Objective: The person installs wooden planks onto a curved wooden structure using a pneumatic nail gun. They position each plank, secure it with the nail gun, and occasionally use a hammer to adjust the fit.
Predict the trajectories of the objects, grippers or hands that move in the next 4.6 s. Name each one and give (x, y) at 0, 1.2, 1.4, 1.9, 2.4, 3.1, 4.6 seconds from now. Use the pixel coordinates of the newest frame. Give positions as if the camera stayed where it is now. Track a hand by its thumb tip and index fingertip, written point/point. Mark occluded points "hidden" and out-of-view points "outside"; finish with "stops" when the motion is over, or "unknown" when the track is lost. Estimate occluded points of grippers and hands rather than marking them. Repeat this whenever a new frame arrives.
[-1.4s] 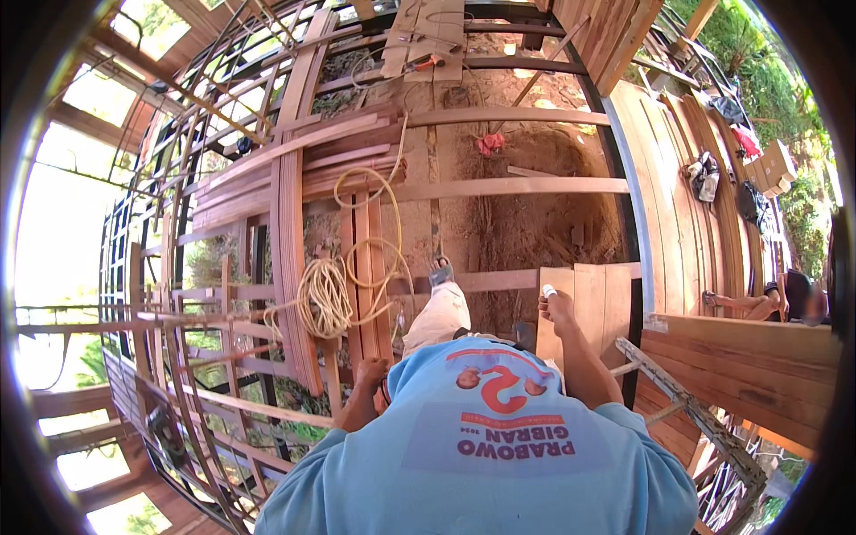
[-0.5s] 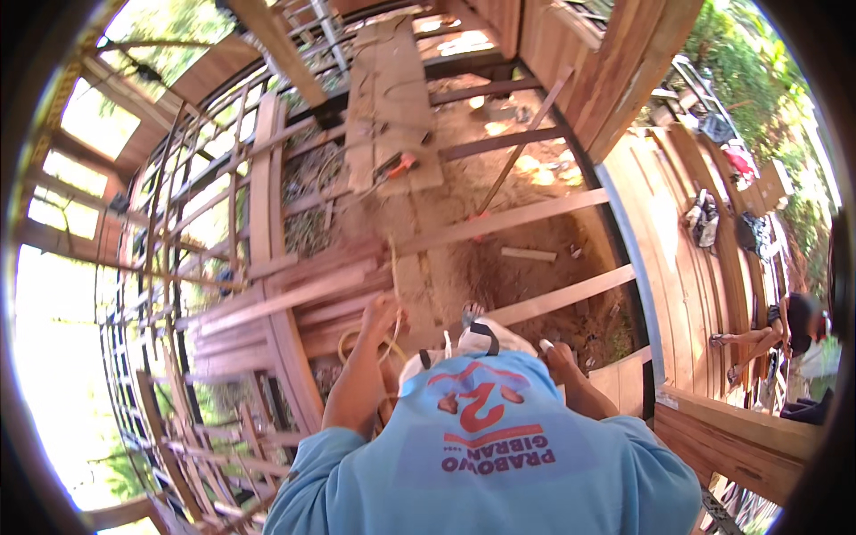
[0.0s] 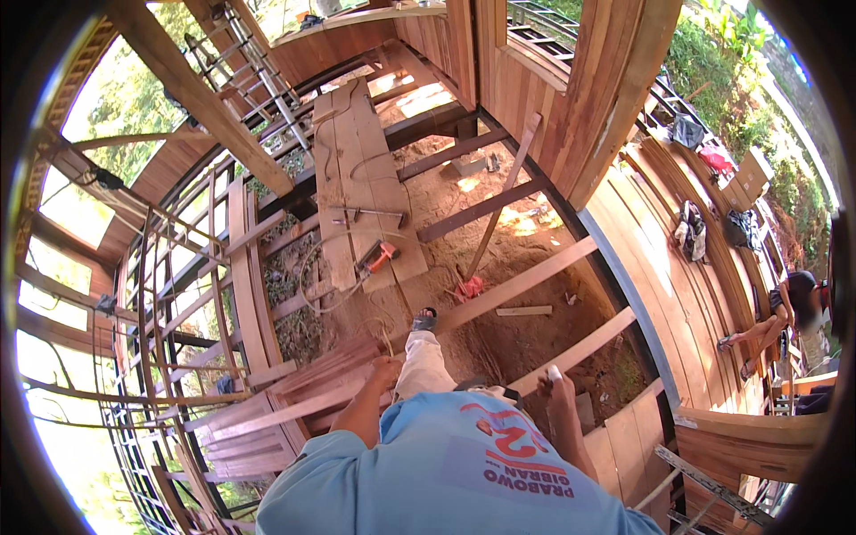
orange pneumatic nail gun: (379, 257) (379, 256) (379, 257) (416, 259) (498, 312) (574, 479) outside
yellowish air hose: (305, 278) (305, 278) (303, 271) (329, 259) (373, 275) (459, 383) outside
left hand: (402, 362)/(400, 369) (377, 273)/(371, 269) (376, 273)/(369, 270) (407, 284)/(403, 277) (471, 351)/(476, 336) (434, 364)/(445, 361) (695, 527)/(702, 518)
right hand: (552, 370)/(546, 371) (448, 379)/(445, 383) (444, 369)/(441, 372) (426, 346)/(424, 349) (480, 332)/(485, 336) (569, 478)/(552, 471) outside

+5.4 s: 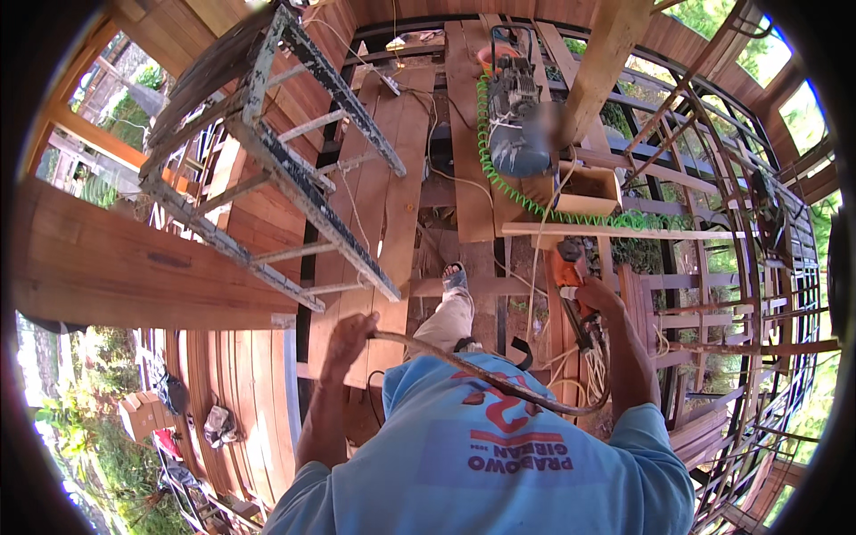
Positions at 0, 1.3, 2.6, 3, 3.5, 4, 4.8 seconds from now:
orange pneumatic nail gun: (570, 272) (452, 21) (331, 7) (323, 33) (319, 44) (310, 43) (312, 57)
yellowish air hose: (475, 372) (453, 87) (367, 44) (343, 46) (337, 53) (323, 51) hidden
left hand: (376, 320)/(370, 331) (386, 113)/(390, 118) (318, 48)/(319, 56) (330, 32)/(326, 41) (332, 43)/(331, 52) (318, 42)/(320, 47) (316, 52)/(317, 61)
right hand: (567, 293)/(575, 296) (454, 25)/(458, 24) (328, 11)/(333, 15) (317, 40)/(324, 45) (316, 48)/(320, 51) (305, 48)/(313, 51) outside

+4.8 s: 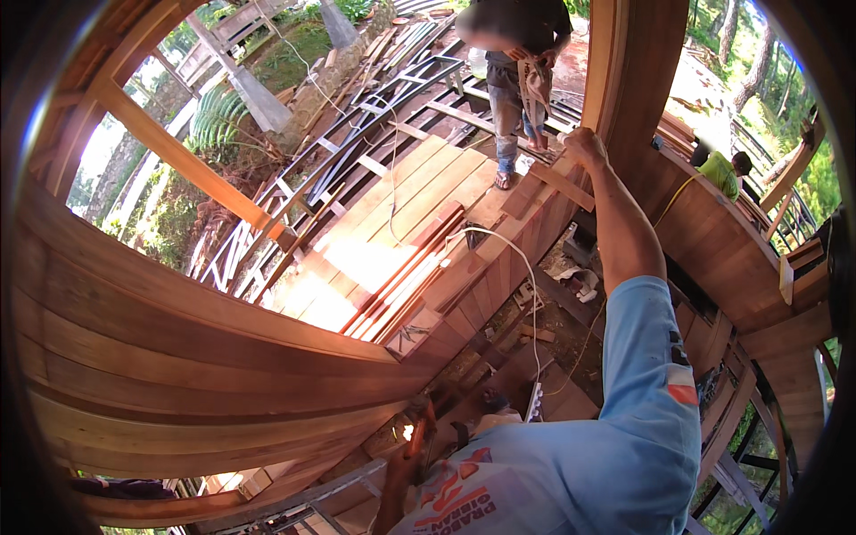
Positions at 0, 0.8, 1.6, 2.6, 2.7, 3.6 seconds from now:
orange pneumatic nail gun: (419, 432) (428, 431) (428, 442) (451, 439) (454, 435) (469, 423)
black-handled hatchet: hidden hidden hidden (532, 264) (516, 328) (503, 368)
left hand: (421, 453)/(419, 450) (431, 449)/(423, 447) (431, 461)/(420, 466) (452, 464)/(440, 465) (454, 460)/(440, 460) (456, 439)/(454, 436)
right hand: (556, 139)/(567, 144) (572, 139)/(571, 144) (542, 107)/(541, 118) (510, 304)/(521, 294) (496, 349)/(504, 343) (500, 384)/(508, 381)

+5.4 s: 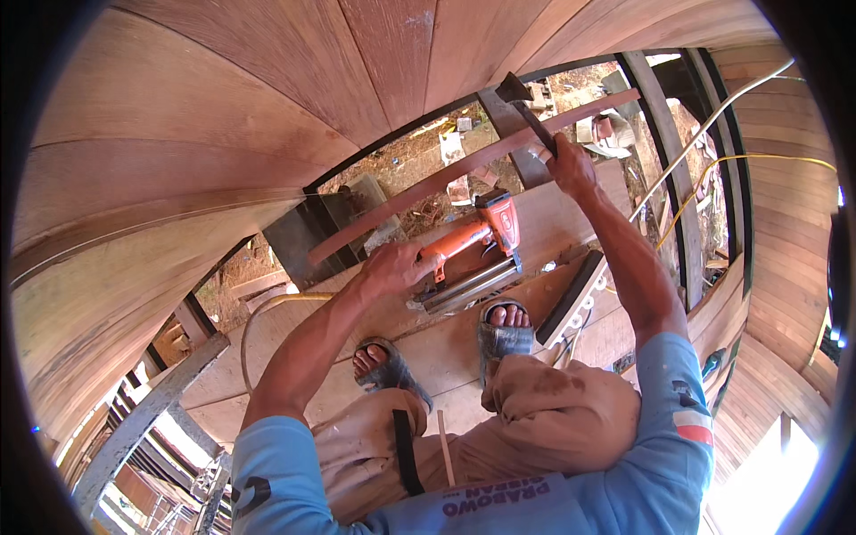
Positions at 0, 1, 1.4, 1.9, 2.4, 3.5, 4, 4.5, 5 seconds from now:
black-handled hatchet: (538, 130) (552, 125) (553, 120) (544, 135) (585, 206) (567, 229) stops
long reddish wooden strip: (465, 165) (465, 165) (465, 165) (465, 165) (467, 163) (458, 136) (457, 135) (462, 136) (450, 164)
left hand: (440, 260)/(416, 257) (435, 258)/(405, 258) (433, 258)/(403, 258) (411, 233)/(398, 221) (421, 200)/(415, 175) (411, 174)/(406, 151) (409, 174)/(403, 152) (405, 183)/(397, 163) (389, 201)/(375, 212)
right hand: (537, 151)/(556, 149) (550, 150)/(563, 150) (546, 146)/(561, 149) (536, 159)/(553, 164) (568, 215)/(572, 229) (547, 241)/(564, 238) stops

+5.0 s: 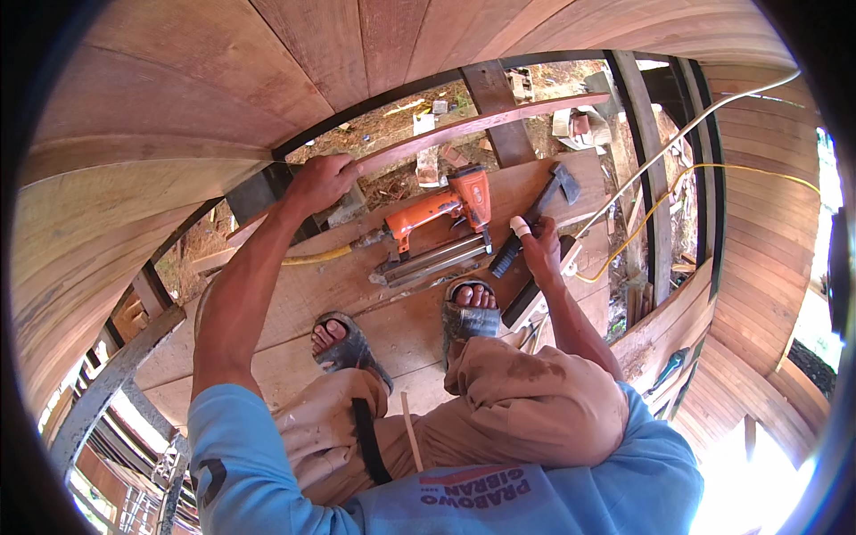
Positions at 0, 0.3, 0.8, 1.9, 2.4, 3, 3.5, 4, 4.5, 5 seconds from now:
black-handled hatchet: (538, 211) (540, 210) (571, 194) (540, 211) (546, 194) (516, 183) (544, 214) (538, 234) stops
long reddish wooden strip: (425, 140) (431, 156) (520, 167) (440, 180) (434, 178) (430, 180) (489, 178) (563, 196) (665, 238) (711, 243)
left hand: (361, 168)/(345, 179) (362, 183)/(345, 202) (378, 232)/(364, 256) (349, 228)/(317, 243) (347, 229)/(316, 244) (348, 230)/(314, 241) (343, 262)/(318, 271) (368, 318)/(361, 314) (468, 338)/(468, 302) (454, 330)/(460, 304)
right hand: (517, 222)/(538, 219) (523, 226)/(539, 220) (525, 191)/(510, 151) (524, 203)/(553, 204) (529, 207)/(543, 186) (512, 212)/(530, 161) (522, 223)/(552, 202) (516, 272)/(515, 189) (645, 426)/(616, 333) unknown

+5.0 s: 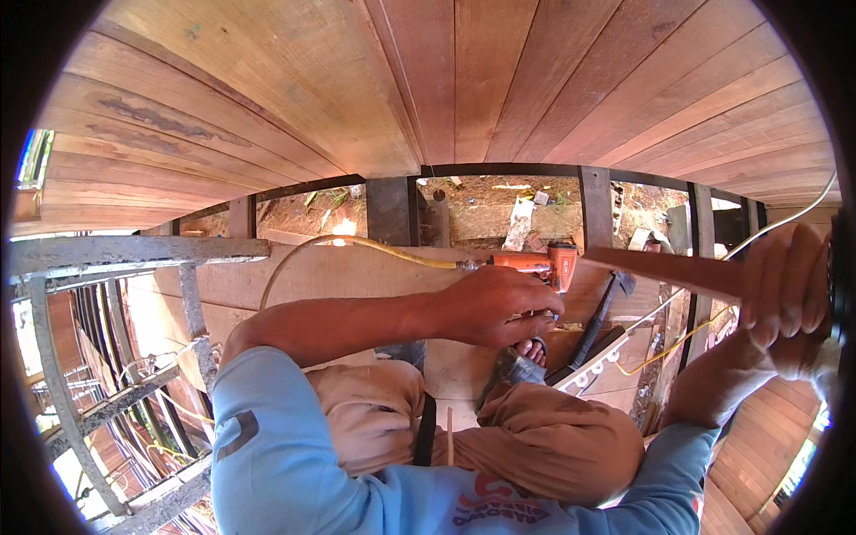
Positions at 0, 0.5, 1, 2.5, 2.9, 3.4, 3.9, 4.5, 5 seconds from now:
long reddish wooden strip: (722, 278) (685, 141) (542, 239) (537, 203) (534, 203) (536, 201) (522, 196) (542, 193) (540, 190)
left hand: (547, 330)/(557, 313) (551, 355)/(563, 339) (518, 276)/(542, 244) (484, 214)/(487, 197) (398, 222)/(401, 196) (397, 215)/(396, 199) (408, 207)/(409, 190) (408, 200)/(407, 183) (406, 199)/(405, 181)

